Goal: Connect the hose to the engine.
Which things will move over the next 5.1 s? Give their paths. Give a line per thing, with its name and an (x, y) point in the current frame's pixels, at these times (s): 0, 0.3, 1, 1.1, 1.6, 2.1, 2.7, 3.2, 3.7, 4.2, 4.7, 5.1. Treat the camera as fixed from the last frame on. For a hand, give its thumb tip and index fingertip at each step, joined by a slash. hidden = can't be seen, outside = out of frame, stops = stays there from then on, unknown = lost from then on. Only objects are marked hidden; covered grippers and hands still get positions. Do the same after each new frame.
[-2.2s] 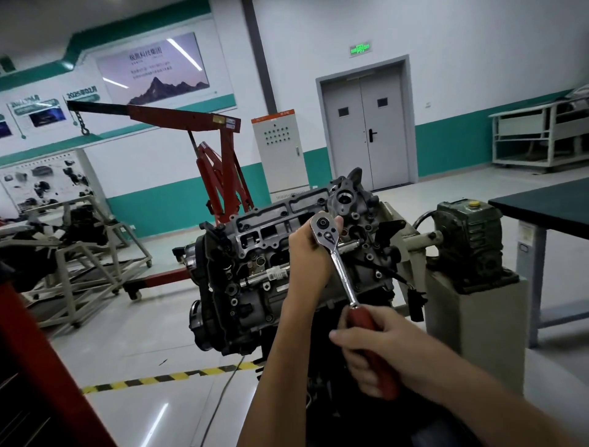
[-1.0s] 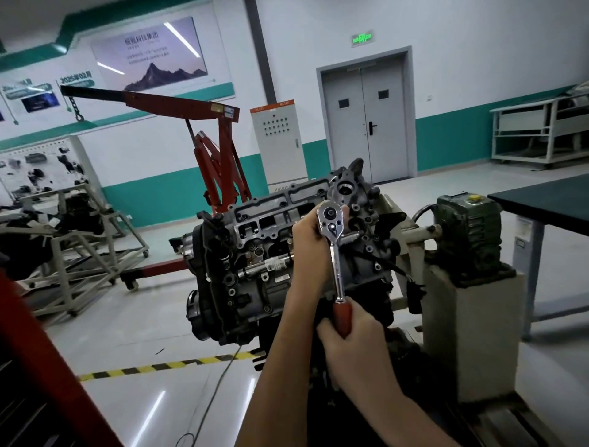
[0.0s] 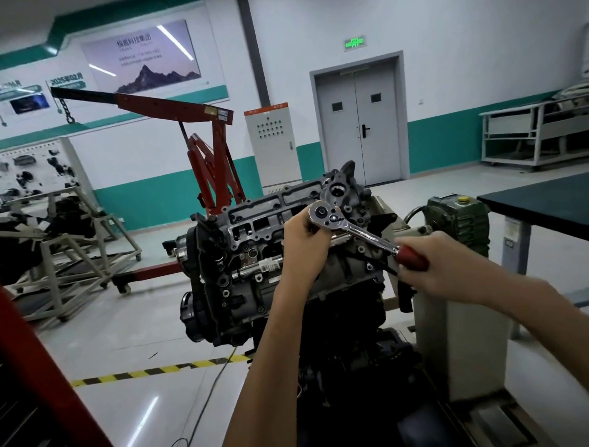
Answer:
red-handled ratchet wrench: (384, 244) (335, 284) (327, 287) (349, 278) (327, 288) (359, 277) (372, 262) (384, 245) (346, 282) (330, 288) (379, 256) (357, 278)
left hand: (333, 215)/(336, 231) (339, 208)/(329, 229) (332, 209)/(321, 230) (331, 208)/(318, 230) (338, 207)/(322, 230) (335, 212)/(329, 232) (334, 212)/(325, 232) (335, 214)/(335, 232) (340, 208)/(329, 232) (337, 209)/(324, 232) (333, 216)/(336, 229) (338, 208)/(337, 230)
right hand: (395, 275)/(401, 275) (316, 320)/(324, 325) (310, 325)/(317, 328) (342, 320)/(352, 322) (308, 325)/(313, 328) (354, 316)/(367, 315) (378, 301)/(384, 294) (401, 280)/(401, 276) (335, 330)/(339, 325) (311, 329)/(317, 327) (389, 293)/(391, 285) (355, 325)/(357, 320)

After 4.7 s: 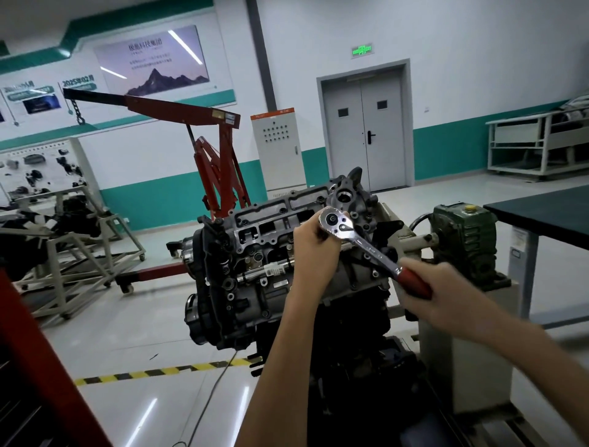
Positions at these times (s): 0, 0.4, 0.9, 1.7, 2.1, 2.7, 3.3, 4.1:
red-handled ratchet wrench: (387, 264) (364, 285) (333, 293) (354, 288) (368, 282) (386, 261) (389, 249) (378, 273)
left hand: (341, 222)/(344, 235) (346, 214)/(346, 236) (346, 216)/(335, 237) (344, 213)/(336, 236) (342, 219)/(345, 231) (341, 219)/(340, 233) (339, 219)/(330, 238) (343, 216)/(334, 239)
right hand: (397, 301)/(399, 293) (362, 333)/(364, 327) (309, 335)/(316, 331) (337, 333)/(341, 325) (363, 328)/(373, 322) (400, 299)/(400, 288) (409, 284)/(405, 274) (384, 317)/(390, 307)

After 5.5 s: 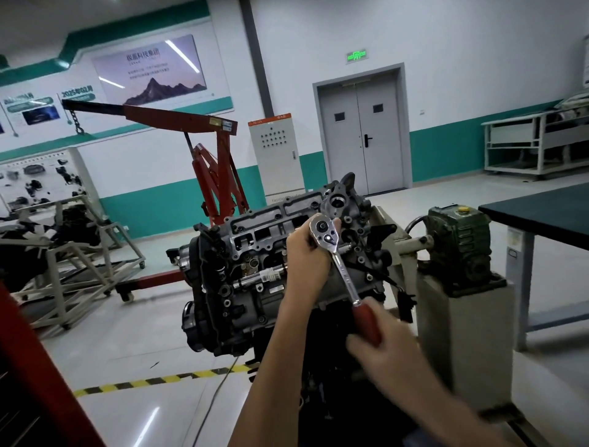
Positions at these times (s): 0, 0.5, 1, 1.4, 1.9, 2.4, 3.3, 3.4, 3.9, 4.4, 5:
red-handled ratchet wrench: (352, 290) (378, 256) (368, 276) (333, 295) (368, 276) (376, 263) (349, 287) (327, 297) (367, 277) (377, 265) (375, 260)
left hand: (338, 219)/(331, 242) (331, 222)/(325, 243) (335, 221)/(327, 242) (338, 217)/(327, 239) (331, 221)/(321, 244) stops
right hand: (347, 340)/(351, 333) (398, 290)/(396, 282) (381, 321)/(375, 315) (314, 340)/(319, 334) (375, 317)/(380, 309) (394, 303)/(391, 297) (351, 334)/(357, 329) (312, 345)/(317, 340) (373, 317)/(379, 310) (382, 293)/(391, 294) (385, 289)/(393, 290)

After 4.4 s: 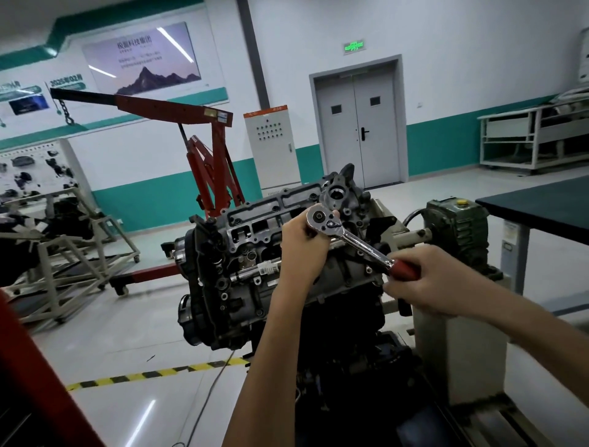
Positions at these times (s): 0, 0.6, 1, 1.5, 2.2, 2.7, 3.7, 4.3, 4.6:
red-handled ratchet wrench: (379, 257) (378, 253) (326, 291) (358, 281) (340, 289) (377, 262) (350, 283) (328, 289) (383, 243)
left hand: (335, 213)/(323, 234) (333, 213)/(320, 235) (336, 213)/(320, 236) (337, 212)/(329, 233) (339, 211)/(326, 235) (336, 213)/(340, 231) (334, 213)/(319, 235) (333, 210)/(320, 235) (328, 220)/(325, 236)
right hand: (384, 286)/(394, 288) (387, 282)/(396, 283) (310, 328)/(319, 332) (352, 312)/(361, 312) (327, 325)/(335, 322) (384, 294)/(387, 286) (346, 325)/(338, 306) (311, 332)/(313, 307) (402, 269)/(398, 261)

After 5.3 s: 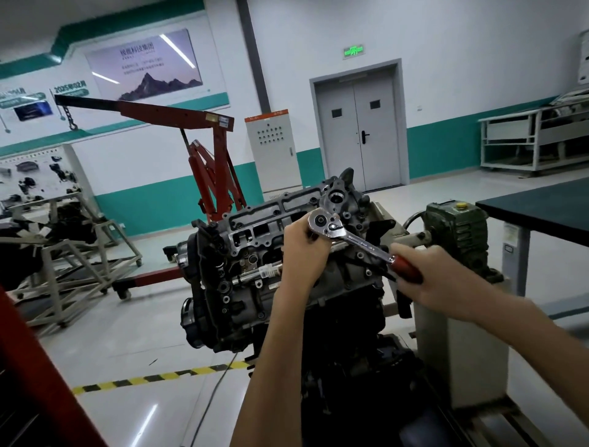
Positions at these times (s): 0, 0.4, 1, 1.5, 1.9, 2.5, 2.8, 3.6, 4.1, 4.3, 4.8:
red-handled ratchet wrench: (380, 254) (338, 290) (325, 295) (356, 285) (380, 255) (362, 280) (371, 270) (348, 286) (381, 249) (338, 289) (374, 266)
left hand: (332, 222)/(336, 236) (331, 215)/(318, 239) (335, 216)/(316, 239) (338, 216)/(330, 236) (333, 221)/(335, 238) (333, 218)/(323, 239) (331, 224)/(332, 237) (331, 215)/(321, 239) stops
right hand: (395, 281)/(393, 273) (325, 333)/(324, 312) (309, 338)/(312, 325) (352, 327)/(352, 314) (397, 290)/(391, 282) (365, 320)/(356, 297) (377, 307)/(376, 294) (342, 327)/(348, 319) (401, 280)/(395, 273) (326, 333)/(327, 314) (386, 302)/(383, 290)

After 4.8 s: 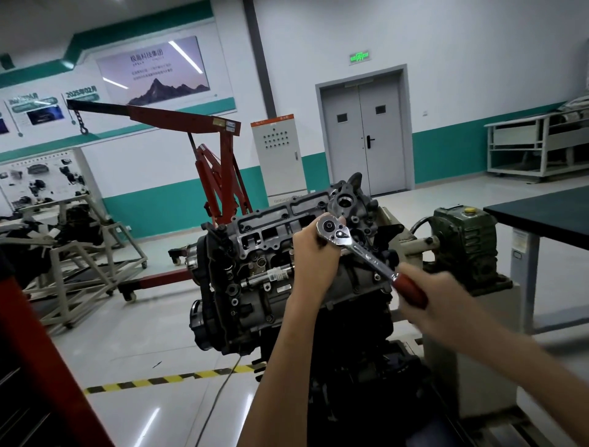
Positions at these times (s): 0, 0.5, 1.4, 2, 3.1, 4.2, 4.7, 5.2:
red-handled ratchet wrench: (385, 270) (392, 258) (375, 279) (392, 260) (377, 279) (338, 295) (387, 273) (391, 264)
right hand: (397, 307)/(394, 294) (411, 296)/(394, 282) (380, 318)/(382, 307) (408, 290)/(404, 279) (386, 324)/(376, 305) (319, 342)/(324, 322) (397, 316)/(394, 299) (407, 304)/(397, 289)

